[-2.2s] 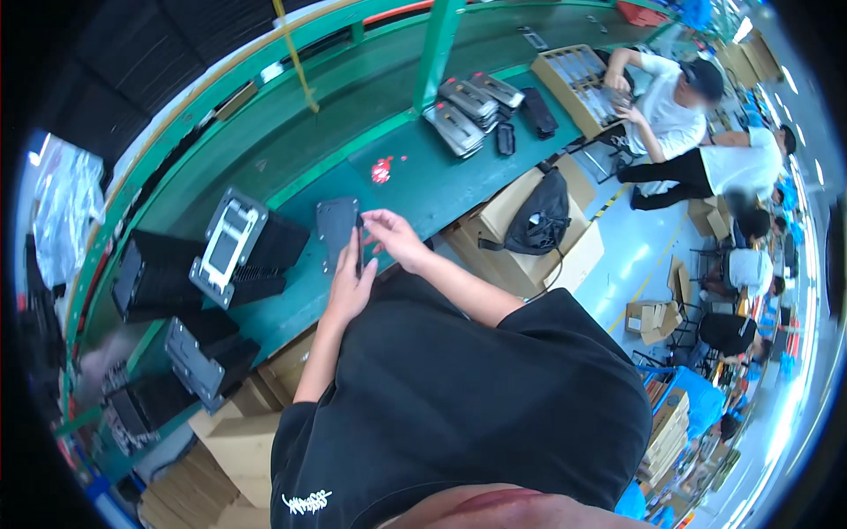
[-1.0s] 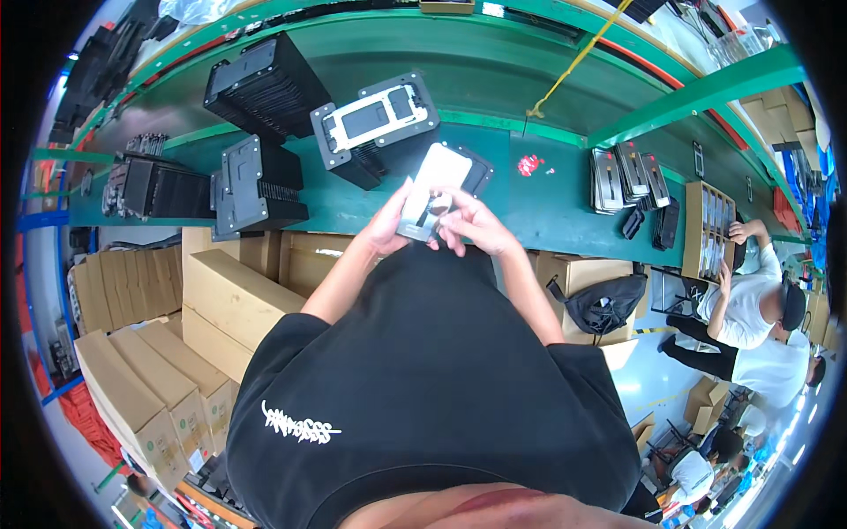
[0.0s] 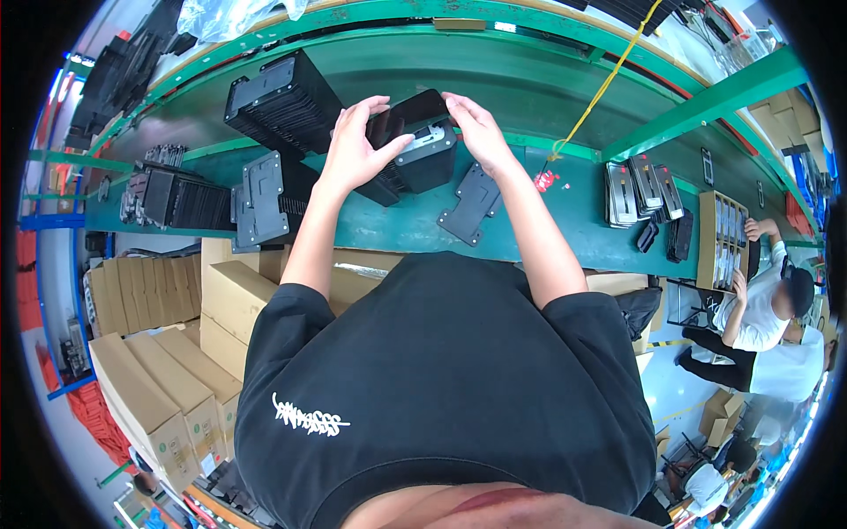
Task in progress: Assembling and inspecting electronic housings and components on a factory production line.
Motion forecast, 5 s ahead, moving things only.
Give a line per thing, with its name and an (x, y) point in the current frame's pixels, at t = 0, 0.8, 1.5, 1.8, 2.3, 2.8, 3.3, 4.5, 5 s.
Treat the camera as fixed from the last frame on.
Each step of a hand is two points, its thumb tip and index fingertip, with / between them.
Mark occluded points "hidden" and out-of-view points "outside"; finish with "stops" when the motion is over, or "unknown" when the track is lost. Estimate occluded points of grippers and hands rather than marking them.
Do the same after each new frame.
glossy phone screen panel: (405, 118) (402, 132) (390, 135) stops
dark gray plastic tray: (471, 204) (471, 204) (471, 204) (471, 204) (471, 204) (471, 204) (471, 204) (475, 204) (455, 190)
yellow cord with small tool: (607, 79) (607, 79) (607, 79) (607, 79) (607, 79) (608, 53) (596, 138) (581, 115) (611, 118)
left hand: (405, 142)/(384, 100) (401, 153)/(382, 110) (359, 162)/(348, 129) (357, 163)/(349, 128) (352, 166)/(351, 132) (358, 165)/(359, 135) (402, 212)/(379, 200) (473, 244)/(457, 199) (422, 231)/(446, 170)
right hand: (449, 104)/(443, 93) (439, 123)/(447, 111) (442, 131)/(432, 101) (447, 134)/(442, 104) (497, 221)/(491, 215) (529, 139)/(530, 132) (502, 236)/(495, 231) (479, 238)/(481, 237) (505, 228)/(502, 225)

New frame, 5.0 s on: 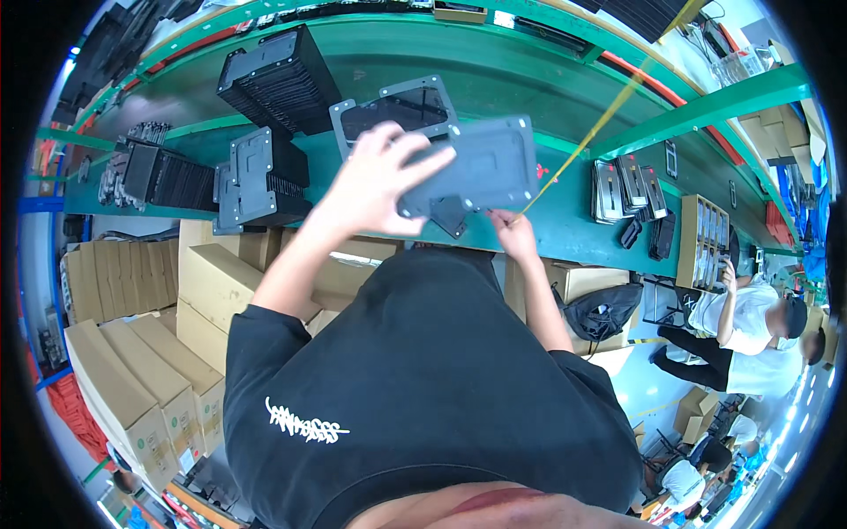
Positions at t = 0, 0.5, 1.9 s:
dark gray plastic tray: (463, 169) (398, 114) (407, 111)
yellow cord with small tool: (606, 116) (625, 113) (626, 69)
left hand: (417, 213)/(447, 152) (360, 163)/(375, 107) (375, 143)/(366, 98)
right hand: (493, 217)/(489, 214) (505, 194)/(498, 189) unknown

